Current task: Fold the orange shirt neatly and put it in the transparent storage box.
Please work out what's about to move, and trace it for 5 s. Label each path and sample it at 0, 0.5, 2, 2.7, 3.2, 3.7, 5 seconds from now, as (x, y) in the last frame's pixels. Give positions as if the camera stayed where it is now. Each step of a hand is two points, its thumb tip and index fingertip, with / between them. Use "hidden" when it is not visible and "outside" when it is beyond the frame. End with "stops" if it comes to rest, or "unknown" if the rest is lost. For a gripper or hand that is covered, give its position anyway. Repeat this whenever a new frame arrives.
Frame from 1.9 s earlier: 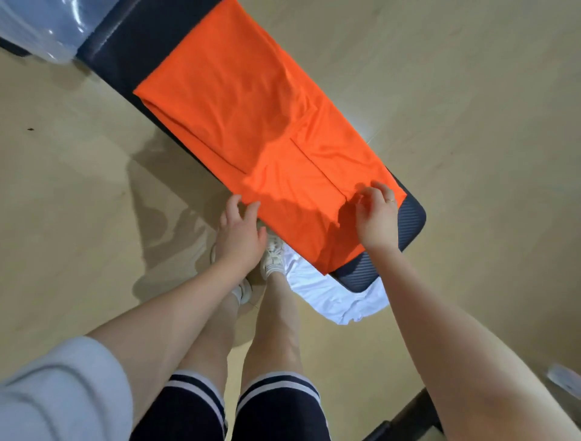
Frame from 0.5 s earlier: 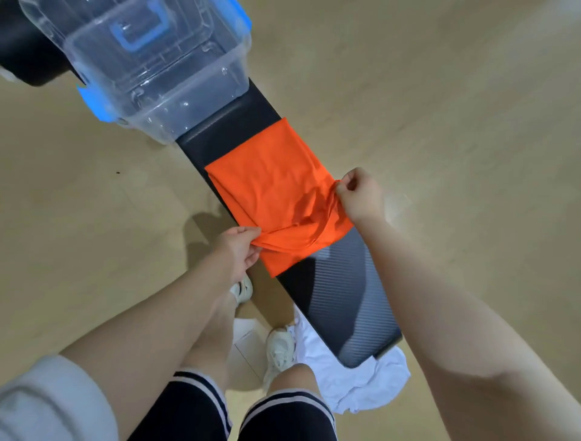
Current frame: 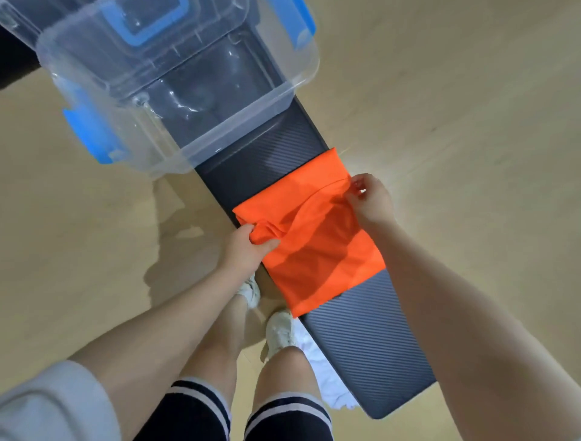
orange shirt: (310, 235) (315, 231) (306, 225) (307, 223) (297, 210) (292, 209) (253, 128)
left hand: (277, 236)/(267, 241) (252, 220)/(254, 213) (292, 290)/(289, 297) (274, 261)/(263, 248) (228, 203)/(221, 191) (283, 238)/(264, 196) (197, 154)/(190, 142)
right hand: (348, 197)/(347, 186) (358, 177)/(361, 178) (383, 247)/(383, 252) (373, 224)/(373, 216) (356, 171)/(361, 166) (303, 218)/(307, 186) (324, 136)/(321, 125)

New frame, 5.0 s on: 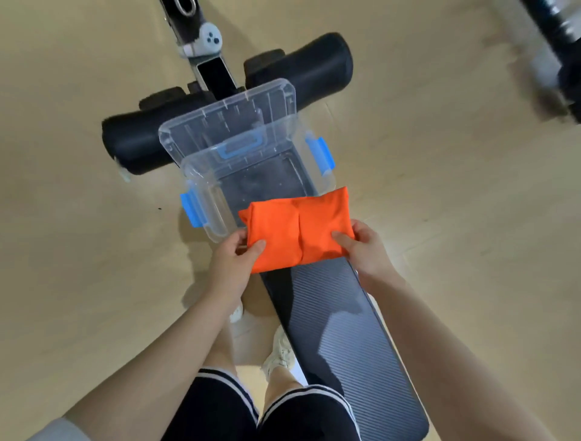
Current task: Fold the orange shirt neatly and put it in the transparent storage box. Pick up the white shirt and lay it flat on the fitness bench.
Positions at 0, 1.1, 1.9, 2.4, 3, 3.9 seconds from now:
orange shirt: (298, 231) (259, 177) (312, 306) hidden hidden hidden
white sleeveless shirt: (316, 440) (316, 440) (316, 440) (316, 440) (316, 440) outside
left hand: (266, 239)/(264, 233) (248, 207)/(240, 203) outside outside (321, 411)/(323, 409) outside
right hand: (333, 236)/(332, 231) (275, 194)/(285, 181) outside outside (315, 424)/(313, 424) outside

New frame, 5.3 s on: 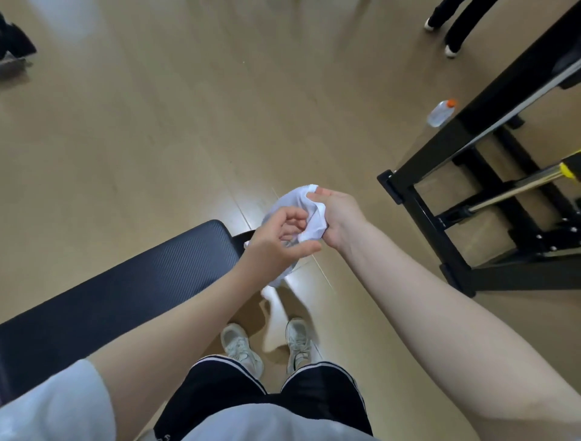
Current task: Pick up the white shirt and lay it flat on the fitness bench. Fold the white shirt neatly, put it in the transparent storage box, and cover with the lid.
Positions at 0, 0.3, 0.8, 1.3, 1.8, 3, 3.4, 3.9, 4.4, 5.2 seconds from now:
white sleeveless shirt: (301, 218) (273, 228) (251, 228) (281, 198) (308, 217) (222, 238) (191, 270) (147, 294) (152, 298) (152, 298)
left hand: (320, 242)/(311, 222) (275, 198)/(273, 205) (254, 162)/(249, 171) (284, 123)/(287, 133) (283, 149)/(285, 155) (145, 215)/(144, 215) (64, 259)/(68, 259) outside (17, 344)/(18, 340) (152, 343)/(151, 342)
right hand: (304, 200)/(305, 194) (298, 191)/(293, 186) (269, 202)/(282, 205) (276, 232)/(278, 235) (366, 237)/(363, 244) (224, 292)/(228, 288) (134, 344)/(135, 343) (9, 416)/(9, 411) (97, 394)/(95, 395) (198, 315)/(192, 318)

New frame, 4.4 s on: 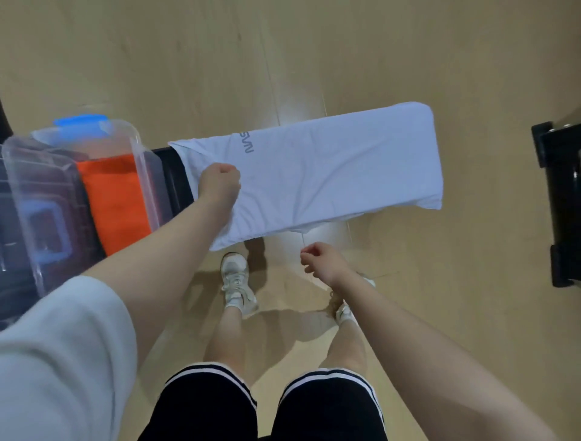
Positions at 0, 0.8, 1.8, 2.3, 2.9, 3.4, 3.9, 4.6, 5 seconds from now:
white sleeveless shirt: (313, 173) (313, 173) (325, 187) (316, 174) (322, 172) (342, 174) (339, 165) (312, 166) (309, 164)
left hand: (230, 173)/(238, 168) (309, 224)/(307, 223) (309, 262)/(310, 262) (302, 209)/(306, 203) (400, 202)/(404, 196) (427, 198)/(428, 200) (395, 192)/(388, 189) (297, 206)/(292, 211) (255, 224)/(246, 225)
right hand: (303, 256)/(299, 256) (359, 211)/(356, 212) (385, 239)/(387, 240) (404, 193)/(400, 195) (418, 202)/(418, 193) (441, 203)/(440, 206) (445, 174)/(437, 173) (302, 195)/(304, 194) (300, 189)/(296, 182)

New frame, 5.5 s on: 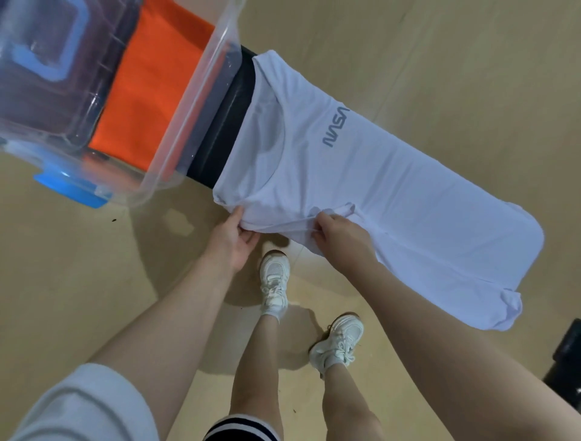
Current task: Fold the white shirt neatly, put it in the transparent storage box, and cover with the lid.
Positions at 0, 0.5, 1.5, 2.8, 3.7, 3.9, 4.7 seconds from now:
white sleeveless shirt: (377, 200) (386, 183) (391, 195) (392, 201) (453, 211) (430, 210) (443, 212)
left hand: (243, 206)/(250, 206) (249, 196)/(233, 202) (396, 142)/(383, 151) (494, 186)/(490, 193) (571, 248)/(561, 250) (507, 263)/(507, 257) (524, 210)/(500, 212)
right hand: (320, 229)/(323, 225) (365, 206)/(355, 203) (419, 159)/(429, 160) (538, 201)/(522, 204) (566, 257)/(560, 257) (564, 248)/(542, 261) (561, 253)/(558, 253)

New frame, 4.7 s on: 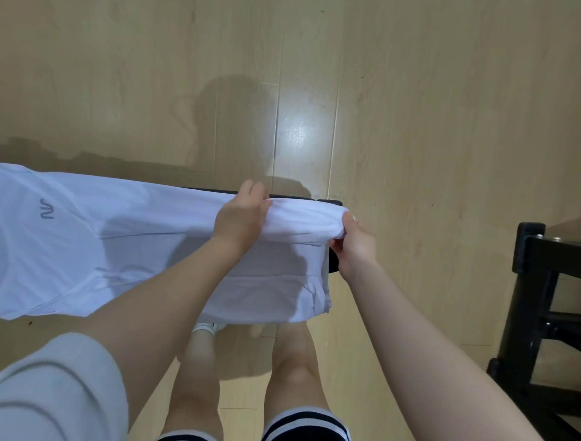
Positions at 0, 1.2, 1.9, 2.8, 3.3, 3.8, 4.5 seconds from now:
white sleeveless shirt: (163, 246) (145, 239) (104, 243) (77, 237) (59, 276) (53, 265) (38, 273)
left hand: (266, 199)/(258, 205) (77, 216)/(80, 217) outside outside outside outside outside
right hand: (344, 216)/(335, 220) (151, 251)/(147, 244) (56, 211)/(75, 201) (45, 212)/(43, 206) outside outside outside

